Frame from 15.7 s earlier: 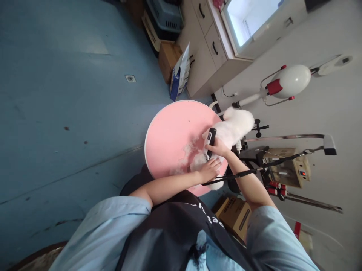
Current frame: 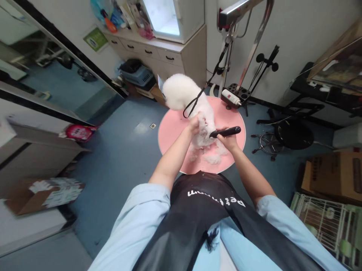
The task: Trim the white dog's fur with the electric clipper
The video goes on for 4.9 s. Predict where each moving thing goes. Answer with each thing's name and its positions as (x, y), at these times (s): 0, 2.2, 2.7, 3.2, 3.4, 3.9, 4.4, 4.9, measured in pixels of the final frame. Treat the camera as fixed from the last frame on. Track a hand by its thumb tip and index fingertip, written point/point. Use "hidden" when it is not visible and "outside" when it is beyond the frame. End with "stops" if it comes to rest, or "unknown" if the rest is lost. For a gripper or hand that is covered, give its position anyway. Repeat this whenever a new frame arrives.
black and silver electric clipper: (226, 132) (216, 155) (207, 154) stops
right hand: (216, 134)/(222, 129) (208, 150)/(213, 147) (200, 151)/(206, 149) (206, 151)/(212, 152) (202, 149)/(208, 149) (206, 152)/(210, 152) stops

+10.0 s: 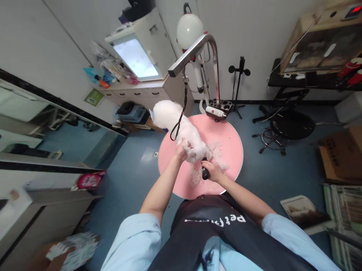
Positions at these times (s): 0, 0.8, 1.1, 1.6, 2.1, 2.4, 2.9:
black and silver electric clipper: (205, 169) (211, 141) (210, 131) (205, 135) (204, 134) (207, 130) (208, 133)
fluffy white dog: (182, 129) (179, 125) (180, 123) stops
left hand: (185, 134)/(185, 144) (178, 139)/(183, 148) (175, 140)/(180, 148) (172, 141)/(178, 148) (168, 143)/(173, 146) (168, 139)/(172, 144) (167, 138)/(172, 143)
right hand: (205, 173)/(200, 168) (205, 145)/(205, 141) (205, 136)/(205, 134) (202, 139)/(202, 137) (200, 137)/(201, 136) (202, 132)/(202, 131) (202, 136)/(204, 133)

